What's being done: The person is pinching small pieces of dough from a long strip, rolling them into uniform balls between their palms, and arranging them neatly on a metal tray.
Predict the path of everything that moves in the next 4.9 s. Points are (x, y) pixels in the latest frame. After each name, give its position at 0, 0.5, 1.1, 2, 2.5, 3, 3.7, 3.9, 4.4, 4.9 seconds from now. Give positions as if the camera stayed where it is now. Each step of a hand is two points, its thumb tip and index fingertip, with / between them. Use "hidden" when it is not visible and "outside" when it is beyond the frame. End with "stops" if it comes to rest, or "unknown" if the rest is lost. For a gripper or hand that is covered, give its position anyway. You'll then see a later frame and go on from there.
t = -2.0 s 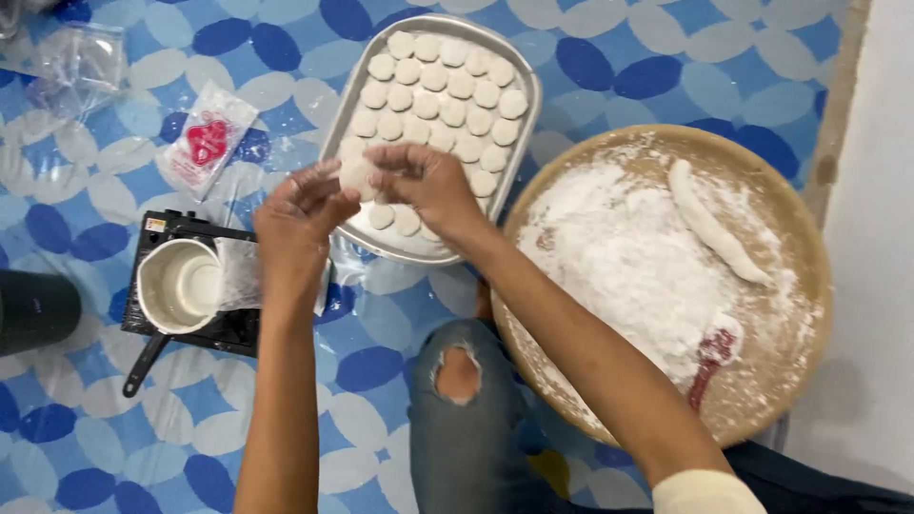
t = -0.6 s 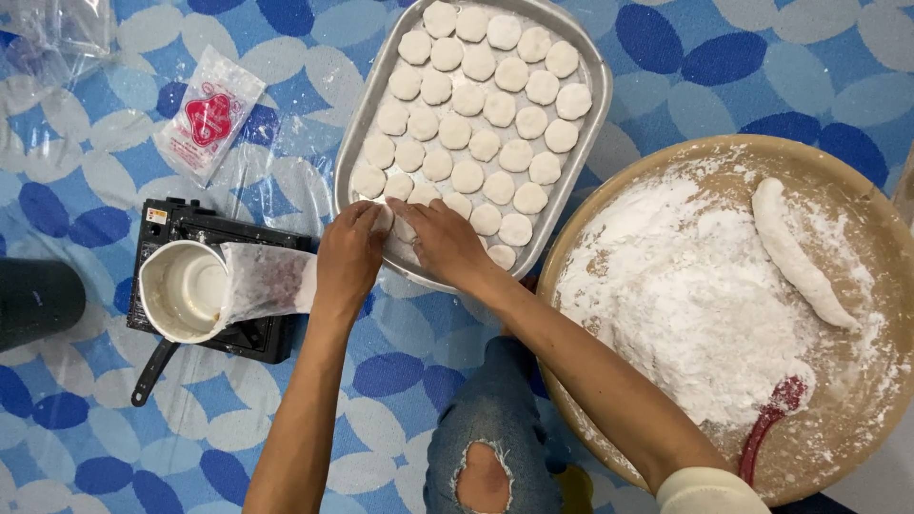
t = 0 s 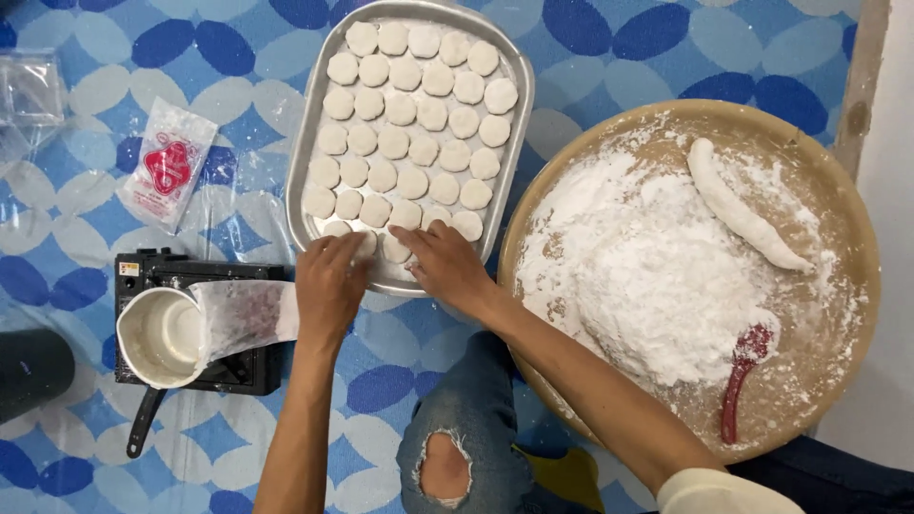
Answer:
flat white dough disc: (413, 257) (413, 257) (413, 257) (413, 257) (426, 253) (429, 253) (421, 252) (429, 253) stops
left hand: (367, 256)/(365, 235) (361, 258)/(362, 237) (377, 260)/(377, 241) (383, 268)/(366, 225) (424, 265)/(419, 231) (419, 266)/(413, 227) (403, 261)/(375, 228) (409, 259)/(388, 225) (372, 261)/(350, 229) (338, 252)/(305, 217)
right hand: (414, 266)/(395, 234) (429, 260)/(413, 227) (454, 265)/(444, 233) (449, 269)/(433, 234) (453, 270)/(441, 228) (448, 268)/(441, 227) (424, 270)/(417, 235) (432, 273)/(431, 238) (448, 305)/(458, 273) (619, 332)/(638, 295)

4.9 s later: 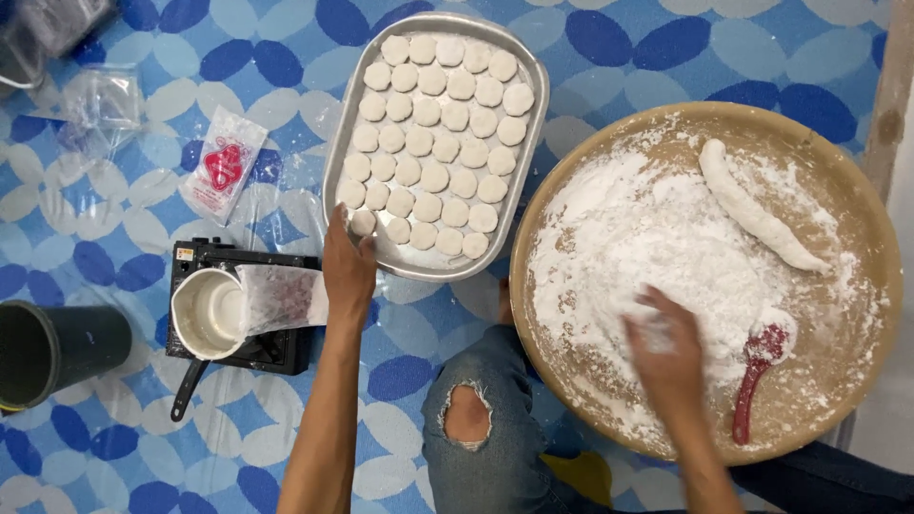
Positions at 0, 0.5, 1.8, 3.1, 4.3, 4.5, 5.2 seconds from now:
long white dough strip: (753, 214) (753, 214) (747, 205) (893, 237) stops
small white dough ball: hidden hidden (837, 260) hidden (902, 412) outside outside
left hand: (366, 238)/(340, 205) (378, 240)/(352, 207) (773, 252)/(794, 237) (838, 340)/outside (828, 280)/outside outside (842, 249)/outside
right hand: (625, 319)/(645, 286) (780, 359)/(805, 328) (821, 263)/(821, 247) (882, 457)/outside outside outside outside

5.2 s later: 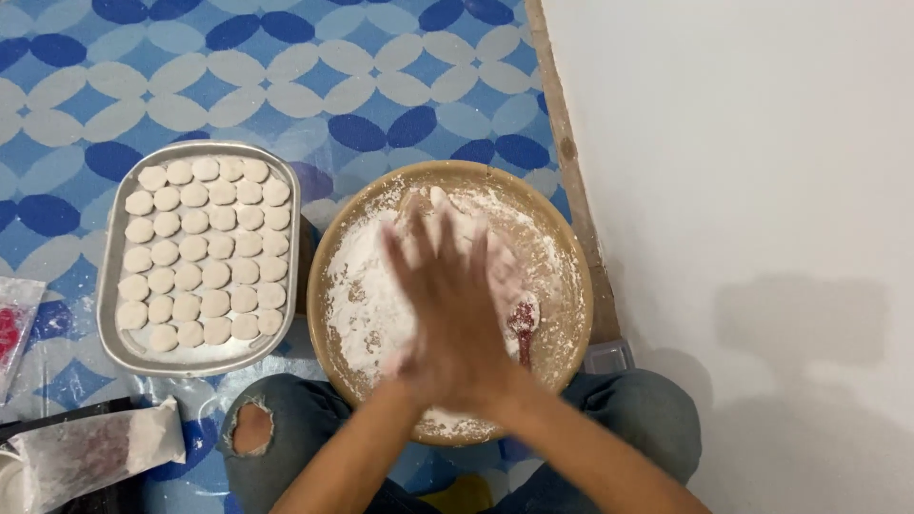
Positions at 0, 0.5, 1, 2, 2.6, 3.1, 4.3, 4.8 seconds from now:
small white dough ball: (474, 300) (464, 313) (451, 298) (430, 274) (457, 291) hidden hidden (471, 307)
left hand: (395, 237)/(479, 203) (379, 242)/(471, 196) (469, 257)/(474, 233) (414, 235)/(450, 228) (450, 242)/(487, 259) (370, 411)/(364, 273) (361, 252)/(468, 231) (376, 245)/(485, 230)
right hand: (386, 372)/(393, 232) (421, 374)/(432, 261) (573, 148)/(563, 138) (541, 260)/(537, 263) (480, 343)/(470, 304) (414, 320)/(451, 230) (356, 415)/(410, 236) (469, 301)/(487, 216)

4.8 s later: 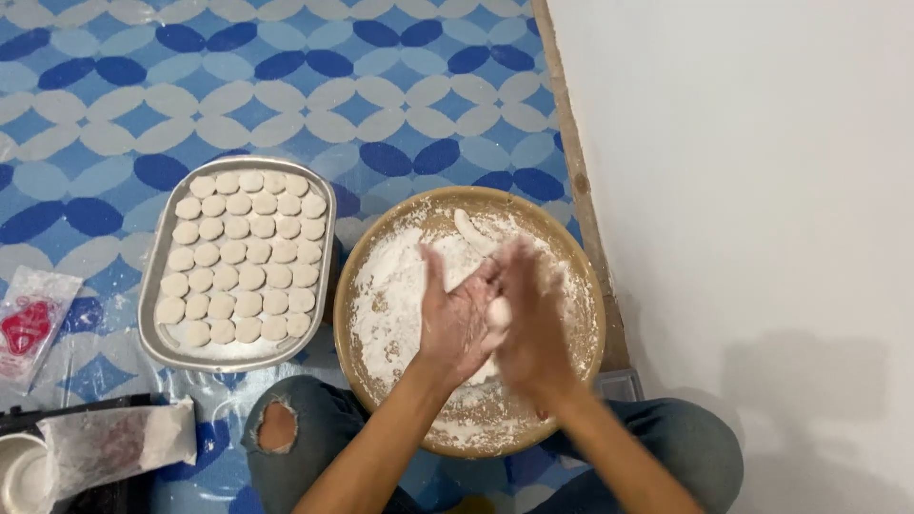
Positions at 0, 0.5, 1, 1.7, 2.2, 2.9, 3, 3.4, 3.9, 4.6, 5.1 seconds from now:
small white dough ball: (498, 311) (512, 298) (528, 290) (529, 308) (517, 289) (523, 293) (523, 292) (520, 292) (518, 293) (522, 301) (523, 310)
left hand: (419, 248)/(515, 242) (507, 284)/(510, 275) (542, 306)/(535, 274) (541, 330)/(529, 260) (530, 306)/(521, 275) (511, 291)/(508, 282) (515, 294)/(506, 268) (523, 307)/(512, 279) (516, 300)/(508, 280) (521, 309)/(494, 261) (529, 303)/(513, 266)
right hand: (496, 307)/(516, 230) (519, 312)/(514, 288) (536, 302)/(534, 288) (523, 330)/(517, 277) (542, 294)/(521, 276) (538, 305)/(543, 289) (537, 307)/(541, 289) (534, 309)/(535, 287) (524, 313)/(534, 288) (523, 309)/(529, 279) (531, 296)/(519, 274)

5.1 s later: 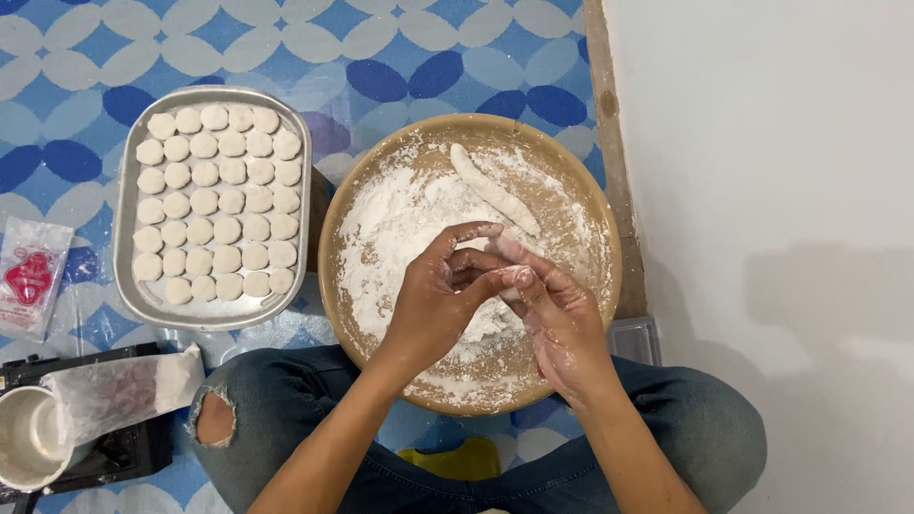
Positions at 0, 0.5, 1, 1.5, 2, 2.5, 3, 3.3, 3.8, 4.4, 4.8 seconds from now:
small white dough ball: (511, 284) (528, 273) (526, 276) (525, 276) (523, 273) (523, 269) (516, 280) (511, 279) (517, 293) (508, 275) (520, 277)
left hand: (516, 279)/(500, 228) (517, 289)/(478, 205) (529, 304)/(519, 255) (528, 310)/(515, 252) (512, 291)/(491, 235) (518, 284)/(504, 242) (519, 296)/(492, 224) (517, 302)/(476, 217) (531, 310)/(523, 245) (499, 269)/(514, 247) (512, 261)/(530, 247)
right hand: (519, 270)/(509, 238) (526, 270)/(525, 225) (542, 270)/(546, 229) (538, 278)/(546, 241) (527, 279)/(541, 246) (526, 284)/(535, 239) (544, 268)/(525, 245) (530, 264)/(523, 238) (585, 260)/(527, 213) (508, 294)/(527, 226) (516, 286)/(519, 238)

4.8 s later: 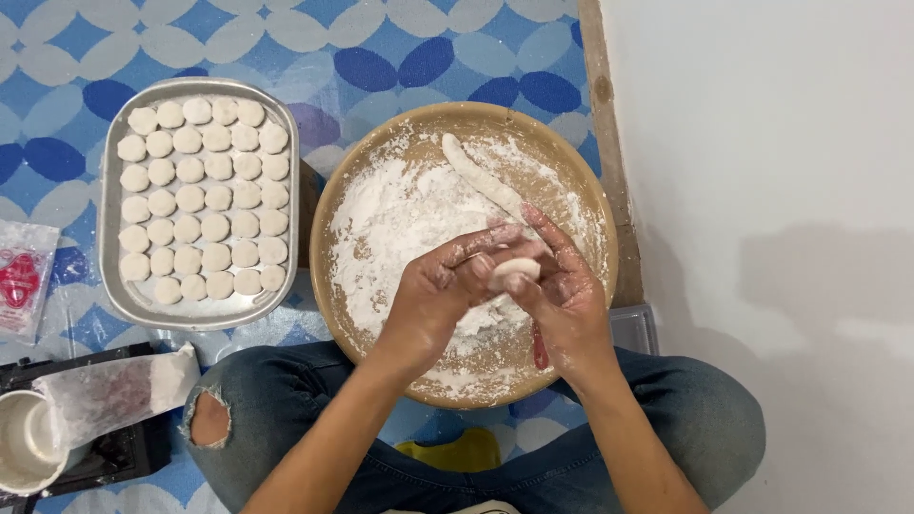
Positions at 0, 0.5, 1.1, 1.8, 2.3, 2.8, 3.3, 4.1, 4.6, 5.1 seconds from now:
small white dough ball: (514, 271) (492, 263) (498, 253) (502, 252) (505, 261) (505, 251) (508, 255) (505, 254) (511, 276) (516, 271)
left hand: (505, 256)/(525, 240) (489, 266)/(481, 206) (505, 269)/(481, 208) (500, 272)/(478, 220) (488, 263)/(482, 233) (507, 265)/(476, 212) (511, 282)/(495, 233) (504, 280)/(469, 207) (499, 288)/(475, 193) (498, 279)/(483, 231)
right hand: (510, 281)/(513, 231) (497, 281)/(502, 244) (514, 262)/(519, 236) (510, 269)/(530, 234) (516, 268)/(533, 238) (523, 268)/(541, 241) (520, 279)/(532, 225) (515, 269)/(527, 209) (511, 275)/(504, 242) (527, 273)/(530, 232)

